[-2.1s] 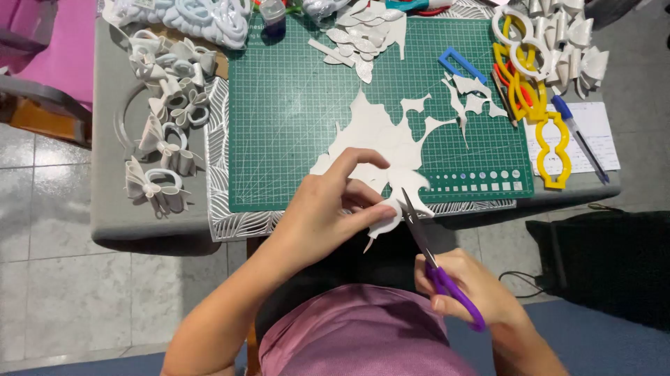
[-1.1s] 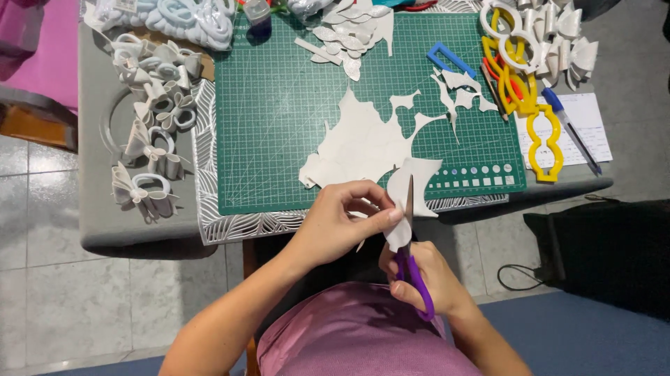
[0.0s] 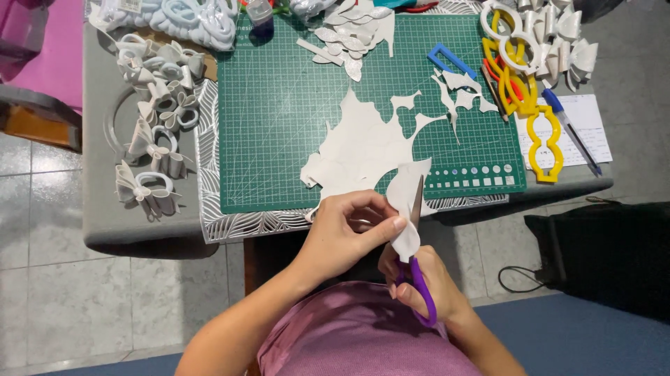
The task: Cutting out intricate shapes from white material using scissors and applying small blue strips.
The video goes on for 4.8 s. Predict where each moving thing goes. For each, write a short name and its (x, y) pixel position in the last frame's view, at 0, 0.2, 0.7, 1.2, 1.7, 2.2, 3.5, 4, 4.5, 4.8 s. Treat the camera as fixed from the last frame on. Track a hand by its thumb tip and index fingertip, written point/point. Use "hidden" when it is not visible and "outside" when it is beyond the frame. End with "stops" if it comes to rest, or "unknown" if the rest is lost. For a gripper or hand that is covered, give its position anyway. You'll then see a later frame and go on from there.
purple-handled scissors: (414, 257) (413, 257) (413, 256) (412, 254) (410, 249) (409, 245) (414, 242) stops
left hand: (403, 222)/(396, 223) (403, 221)/(395, 224) (404, 213)/(398, 215) (401, 210)/(397, 213) (404, 207)/(396, 214) (401, 209)/(392, 220) (398, 204)/(396, 208) (405, 202)/(376, 223) (399, 208)/(395, 204) (404, 209)/(400, 206)
right hand: (399, 287)/(395, 281) (400, 286)/(398, 280) (399, 284)/(398, 275) (397, 282)/(398, 275) (402, 282)/(392, 272) (404, 281)/(388, 272) (406, 275)/(401, 268) (410, 275)/(401, 265) (402, 275)/(407, 279) (410, 276)/(400, 270)

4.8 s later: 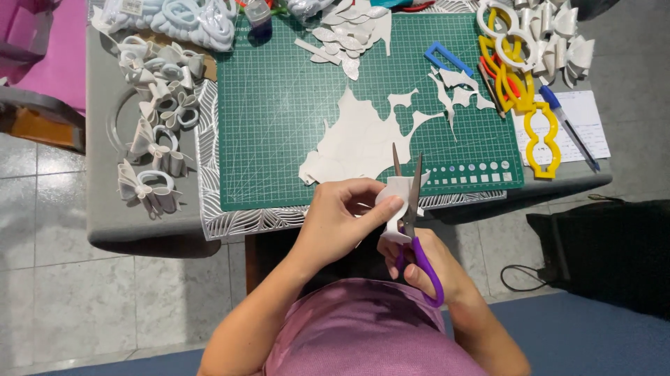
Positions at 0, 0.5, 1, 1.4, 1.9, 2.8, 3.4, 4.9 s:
purple-handled scissors: (410, 234) (413, 238) (413, 239) (415, 239) (421, 242) (406, 238) (405, 233) (442, 174)
white bow-shaped cutout: (395, 209) (389, 212) (388, 212) (388, 218) (387, 221) (391, 226) (391, 220) (343, 171)
left hand: (399, 203)/(395, 201) (393, 207)/(392, 204) (396, 208)/(396, 205) (395, 219)/(398, 215) (395, 221)/(394, 219) (400, 207)/(395, 215) (399, 201)/(395, 211) (345, 169)/(348, 159)
right hand: (405, 269)/(396, 265) (402, 276)/(411, 270) (404, 275)/(410, 268) (409, 288)/(415, 274) (408, 283)/(422, 270) (399, 275)/(395, 273) (391, 260)/(395, 263) (407, 201)/(430, 201)

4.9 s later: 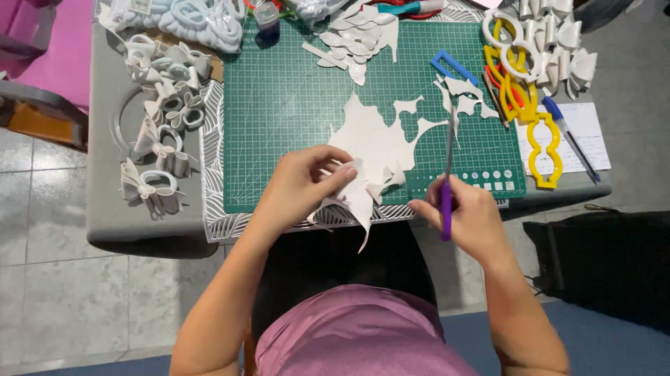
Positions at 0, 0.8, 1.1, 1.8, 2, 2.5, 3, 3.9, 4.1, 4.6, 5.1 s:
purple-handled scissors: (448, 180) (444, 65) outside (514, 143) (515, 116) (480, 90) outside outside outside (497, 72) outside
white bow-shaped cutout: (347, 174) (304, 271) (305, 268) (358, 45) stops
white offcut piece: (387, 182) (421, 98) hidden hidden hidden hidden hidden hidden hidden hidden hidden
bunch of white scraps: (464, 99) (464, 99) (464, 99) (464, 99) (464, 99) (448, 97) hidden hidden hidden hidden hidden
left hand: (352, 173)/(355, 163) (305, 265)/(304, 252) (303, 265)/(303, 250) (358, 44)/(352, 19) (336, 25)/outside (328, 53)/(331, 42) (331, 57)/(334, 46) (338, 65)/(341, 55) (338, 69)/(342, 59) (342, 75)/(346, 66) (339, 74)/(343, 67)
right hand: (412, 206)/(436, 207) (429, 91)/(431, 82) outside (477, 153)/(491, 152) (472, 125)/(500, 124) (464, 114)/(479, 105) outside outside outside (473, 90)/(490, 77) outside

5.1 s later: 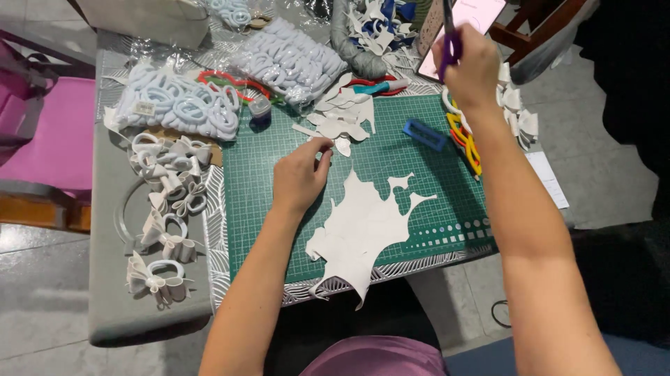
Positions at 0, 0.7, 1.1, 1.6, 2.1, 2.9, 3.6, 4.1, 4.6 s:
purple-handled scissors: (450, 37) (460, 193) (414, 246) (367, 238) (385, 241) (417, 247) (398, 190) (388, 180) (412, 329)
large white sheet: (358, 229) (358, 229) (358, 229) (358, 229) (360, 228) (368, 228) (338, 241) (337, 234) (333, 240)
left hand: (328, 154)/(331, 147) (319, 161)/(316, 154) (335, 253)/(327, 214) (316, 257)/(308, 227) (346, 264)/(327, 213) (354, 225)/(357, 209) (346, 257)/(342, 275) (333, 234)/(346, 250) (357, 245)/(343, 228)
right hand: (435, 42)/(443, 48) (433, 210)/(441, 200) (395, 266)/(403, 255) (380, 247)/(375, 230) unknown

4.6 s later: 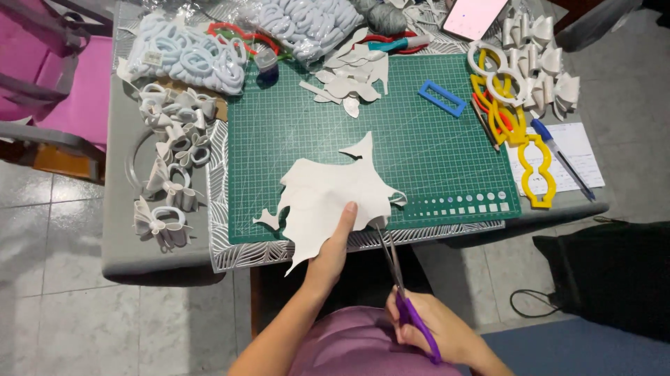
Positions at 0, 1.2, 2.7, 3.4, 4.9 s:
purple-handled scissors: (402, 295) (393, 275) (410, 280) (414, 271) (415, 272)
large white sheet: (331, 201) (347, 234) (365, 241) (376, 219) (381, 220)
left hand: (352, 206)/(343, 190) (365, 241)/(381, 303) (394, 264)/(399, 275) (356, 239)/(360, 234) (390, 235)/(378, 213)
right hand: (395, 329)/(399, 321) (390, 306)/(384, 302) (407, 307)/(393, 304) (422, 303)/(402, 293) (417, 304)/(399, 297)

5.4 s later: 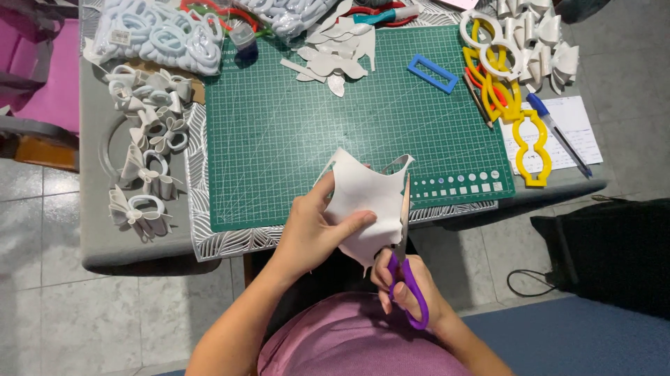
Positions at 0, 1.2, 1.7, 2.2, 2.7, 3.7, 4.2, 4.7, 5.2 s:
purple-handled scissors: (403, 257) (405, 263) (408, 265) (409, 271) (413, 274) (417, 273) (420, 276) (427, 278) (430, 277)
large white sheet: (366, 207) (364, 214) (367, 217) (368, 223) (366, 227) (368, 230) (368, 233) (369, 237) (370, 239)
left hand: (372, 217)/(364, 180) (372, 229)/(373, 166) (374, 235)/(378, 166) (374, 244)/(372, 176) (372, 248)/(372, 176) (376, 247)/(384, 175) (374, 251)/(386, 179) (376, 258)/(394, 185) (375, 260)/(394, 187)
right hand: (399, 290)/(392, 286) (410, 300)/(402, 295) (415, 303)/(404, 295) (420, 312)/(405, 303) (421, 315)/(415, 306) (432, 319)/(419, 304) (431, 322)/(432, 307) (438, 326)/(442, 308) (438, 326)/(445, 307)

